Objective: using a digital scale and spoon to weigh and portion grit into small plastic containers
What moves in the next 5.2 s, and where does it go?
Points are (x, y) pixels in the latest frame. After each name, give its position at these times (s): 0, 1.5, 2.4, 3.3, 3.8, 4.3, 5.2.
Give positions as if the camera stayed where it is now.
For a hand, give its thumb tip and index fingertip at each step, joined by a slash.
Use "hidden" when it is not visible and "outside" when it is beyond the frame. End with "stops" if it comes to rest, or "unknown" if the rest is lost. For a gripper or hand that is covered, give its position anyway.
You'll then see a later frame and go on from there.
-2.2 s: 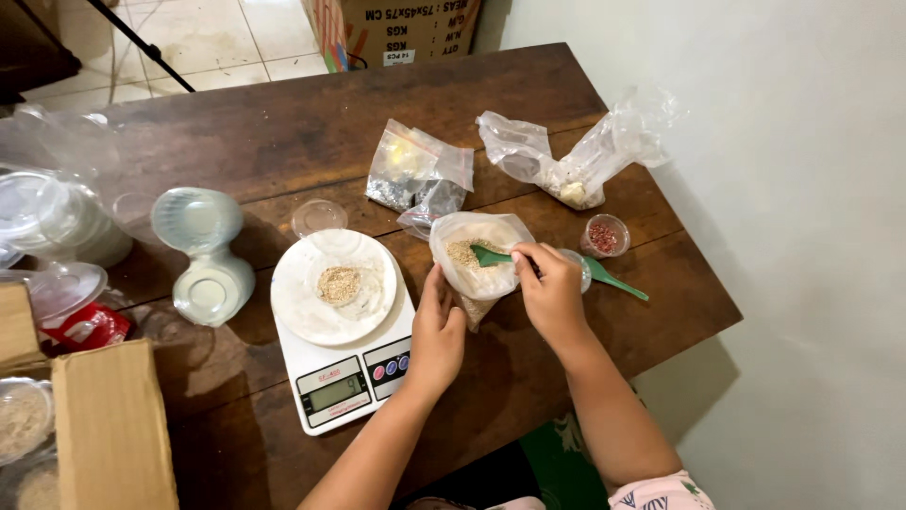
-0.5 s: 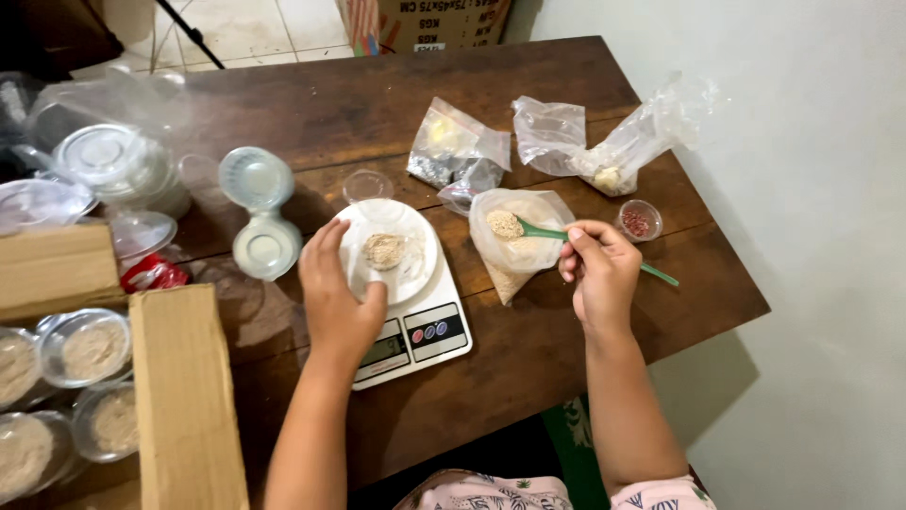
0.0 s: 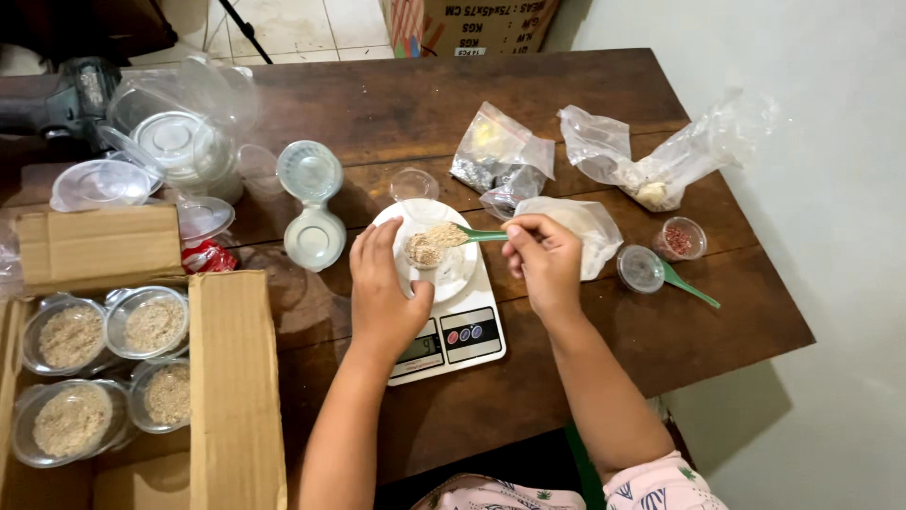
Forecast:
dark green plastic spoon: (476, 235) (451, 241) (446, 248) (606, 232) (599, 239) (586, 240) (594, 234)
left hand: (413, 287)/(399, 220) (430, 273)/(402, 220) (429, 272)/(403, 220) (517, 297)/(519, 279) (537, 318)/(548, 290) (534, 323)/(545, 292) (541, 325)/(547, 300)
right hand: (510, 228)/(506, 225) (476, 249)/(461, 252) (473, 251)/(459, 259) (633, 215)/(625, 218) (616, 228)/(610, 232) (603, 230)/(597, 229) (628, 228)/(623, 225)

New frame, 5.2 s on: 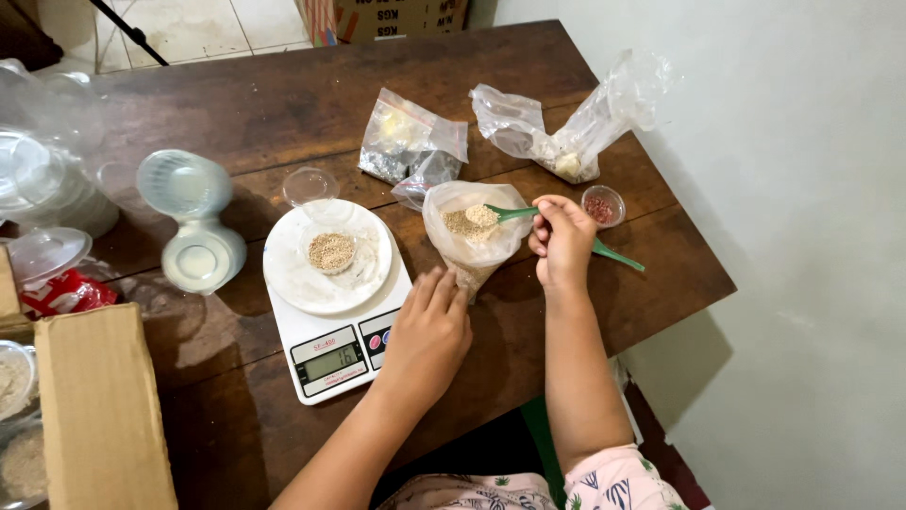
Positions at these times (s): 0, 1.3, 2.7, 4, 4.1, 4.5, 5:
dark green plastic spoon: (510, 214) (345, 225) (326, 240) (497, 225) (497, 226) (503, 225) (503, 220)
left hand: (461, 315)/(464, 288) (264, 283)/(270, 254) (276, 280)/(283, 255) stops
right hand: (541, 203)/(536, 201) (365, 203)/(354, 209) (357, 237)/(342, 248) (510, 218)/(505, 220) (512, 219)/(506, 221) (522, 220)/(513, 217) (532, 215)/(527, 210)

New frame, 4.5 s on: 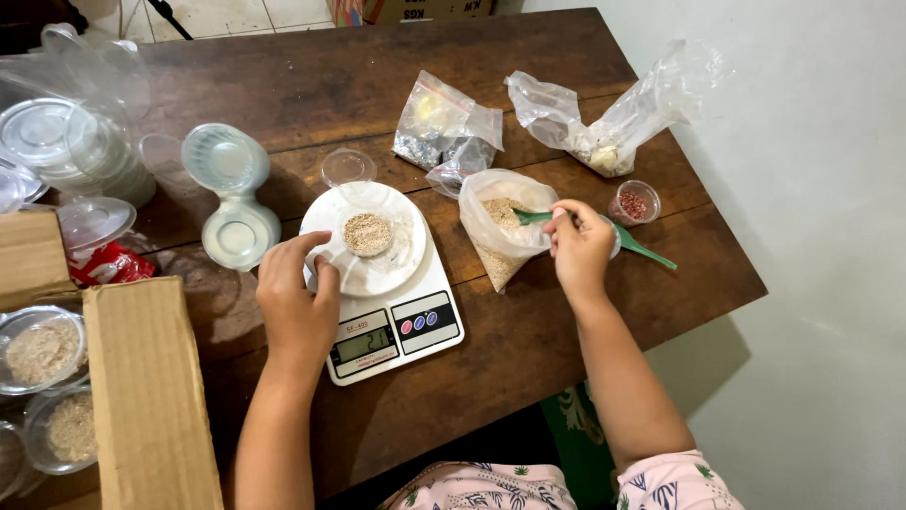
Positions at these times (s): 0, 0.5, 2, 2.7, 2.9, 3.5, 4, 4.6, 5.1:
dark green plastic spoon: (539, 217) (539, 212) (397, 215) (387, 209) (380, 211) (371, 231) (376, 228) (530, 188) (555, 211)
right hand: (559, 212)/(550, 209) (569, 208)/(564, 203) (430, 204)/(421, 203) (425, 210)/(414, 210) (415, 219)/(401, 223) (406, 238)/(387, 248) (418, 234)/(395, 244) (582, 191)/(574, 191) (573, 208)/(565, 208)

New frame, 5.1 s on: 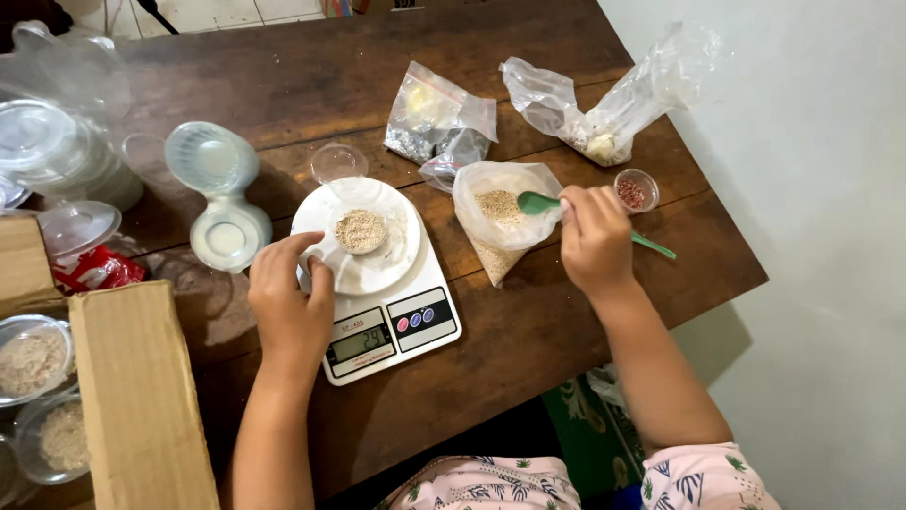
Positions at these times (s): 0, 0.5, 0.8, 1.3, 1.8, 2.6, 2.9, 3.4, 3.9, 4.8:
dark green plastic spoon: (549, 203) (530, 209) (532, 209) (537, 207) (542, 207) (451, 197) (393, 213) (374, 215) (371, 207) (454, 199)
right hand: (568, 199)/(560, 199) (547, 200)/(541, 201) (552, 202)/(543, 200) (570, 204)/(565, 200) (576, 204)/(571, 200) (493, 185)/(488, 183) (429, 199)/(421, 198) (413, 209)/(402, 209) (413, 217)/(396, 224) (505, 211)/(492, 212)

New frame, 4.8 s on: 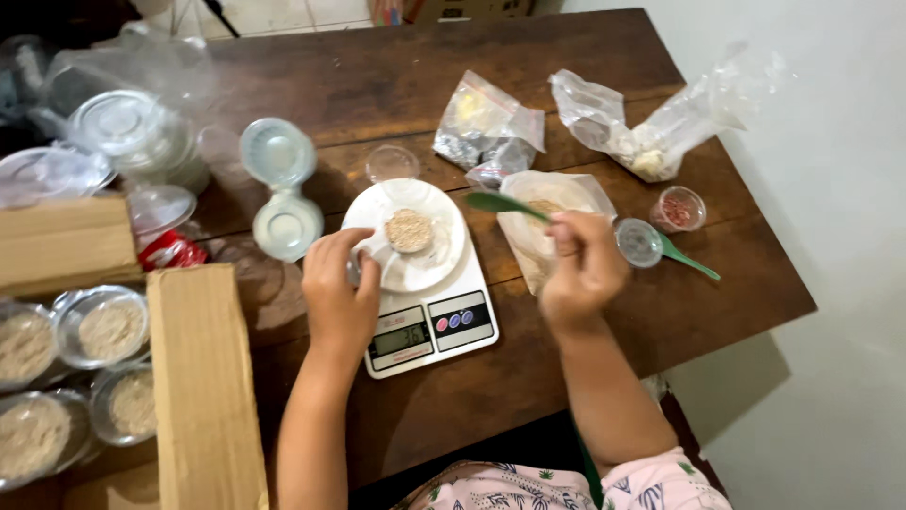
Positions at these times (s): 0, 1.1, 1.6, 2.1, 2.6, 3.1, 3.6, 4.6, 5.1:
dark green plastic spoon: (512, 205) (576, 218) (573, 220) (579, 217) (525, 206) (439, 217) (426, 211) (422, 214) (416, 227)
right hand: (562, 220)/(549, 220) (599, 214)/(591, 215) (602, 217)/(596, 212) (614, 218)/(610, 213) (568, 201)/(564, 195) (470, 211)/(459, 210) (469, 224)/(450, 228) (463, 227)/(441, 233) (462, 235)/(438, 244)

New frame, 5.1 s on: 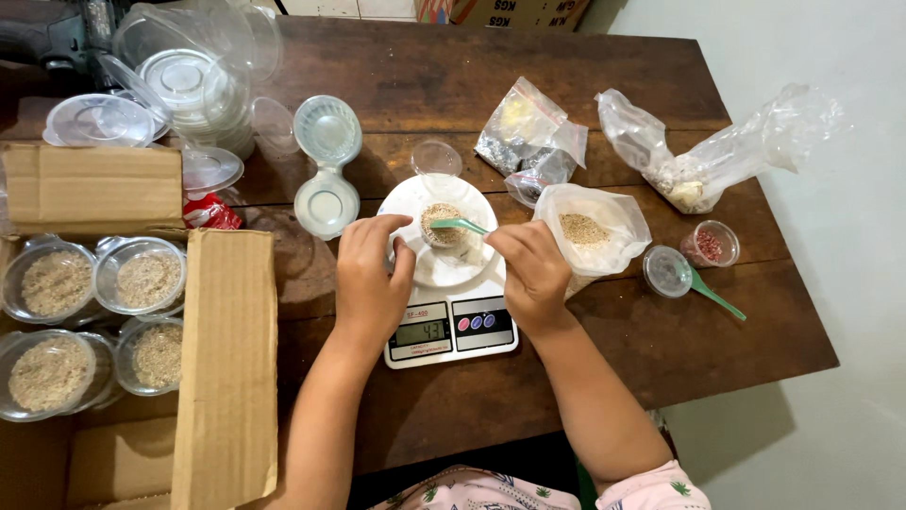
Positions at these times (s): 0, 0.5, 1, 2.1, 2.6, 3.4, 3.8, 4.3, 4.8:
dark green plastic spoon: (462, 222) (481, 224) (461, 220) (573, 205) (636, 230) (611, 243) (607, 243) (620, 239) (520, 222)
right hand: (507, 237)/(481, 242) (527, 237)/(497, 243) (498, 237)/(479, 237) (630, 224)/(617, 224) (659, 233)/(650, 230) (637, 247)/(627, 245) (638, 248)/(634, 244) (660, 249)/(655, 242) (562, 222)/(558, 215)

